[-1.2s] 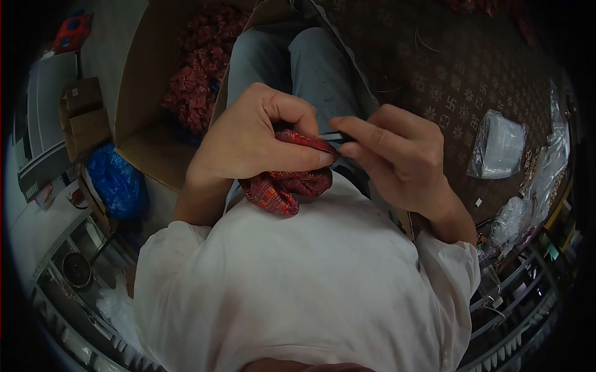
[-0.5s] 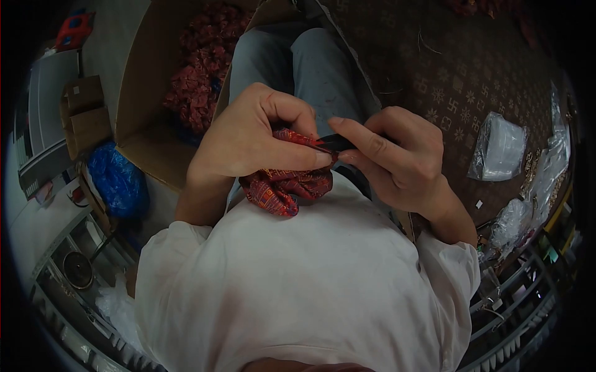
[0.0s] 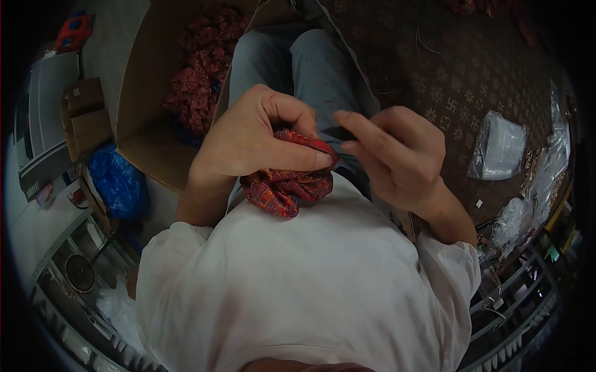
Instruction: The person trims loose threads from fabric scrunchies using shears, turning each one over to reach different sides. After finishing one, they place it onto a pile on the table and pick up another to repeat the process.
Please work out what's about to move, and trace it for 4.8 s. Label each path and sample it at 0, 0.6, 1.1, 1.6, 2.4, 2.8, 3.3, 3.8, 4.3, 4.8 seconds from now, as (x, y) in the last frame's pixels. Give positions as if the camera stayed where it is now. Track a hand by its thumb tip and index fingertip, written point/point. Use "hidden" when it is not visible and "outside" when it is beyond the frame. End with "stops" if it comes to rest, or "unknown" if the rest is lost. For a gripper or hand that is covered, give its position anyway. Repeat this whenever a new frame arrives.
red patterned fabric scrunchie: (288, 176) (296, 166) (219, 131) (251, 177) (251, 163) (170, 92) hidden hidden hidden hidden
red patterned fabric scrunchie: hidden hidden hidden hidden hidden hidden (414, 59) (299, 95) (288, 112) (286, 121)
small black thread shears: (343, 134) (384, 99) (384, 97) (305, 149) (357, 81) (415, 51) (478, 26) (379, 53) (375, 59) (371, 72)
left hand: (327, 162)/(311, 158) (330, 157)/(319, 149) (224, 92)/(220, 95) (295, 176)/(271, 150) (282, 141)/(266, 138) (146, 78)/(144, 77) (293, 110)/(293, 72) (285, 136)/(285, 59) (296, 105)/(291, 66) (275, 120)/(259, 96)
right hand: (348, 146)/(346, 117) (365, 106)/(359, 99) (351, 97)/(354, 97) (294, 147)/(293, 132) (331, 90)/(331, 93) outside (467, 42)/(452, 16) (362, 88)/(341, 55) (335, 88)/(333, 57) (343, 108)/(347, 92)

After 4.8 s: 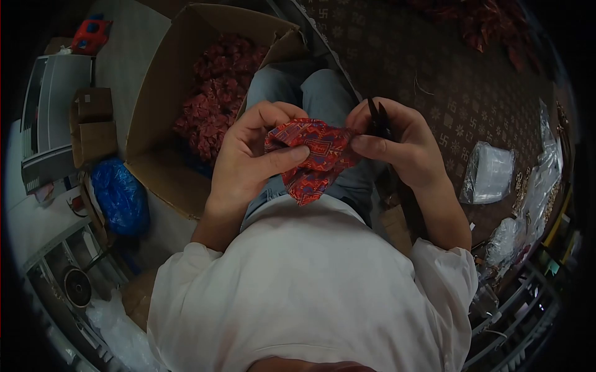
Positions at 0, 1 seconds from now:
red patterned fabric scrunchie: (312, 156) (297, 184)
small black thread shears: (379, 119) (333, 151)
left hand: (304, 155)/(292, 134) (311, 167)/(310, 155)
right hand: (357, 148)/(359, 134) (341, 167)/(333, 132)

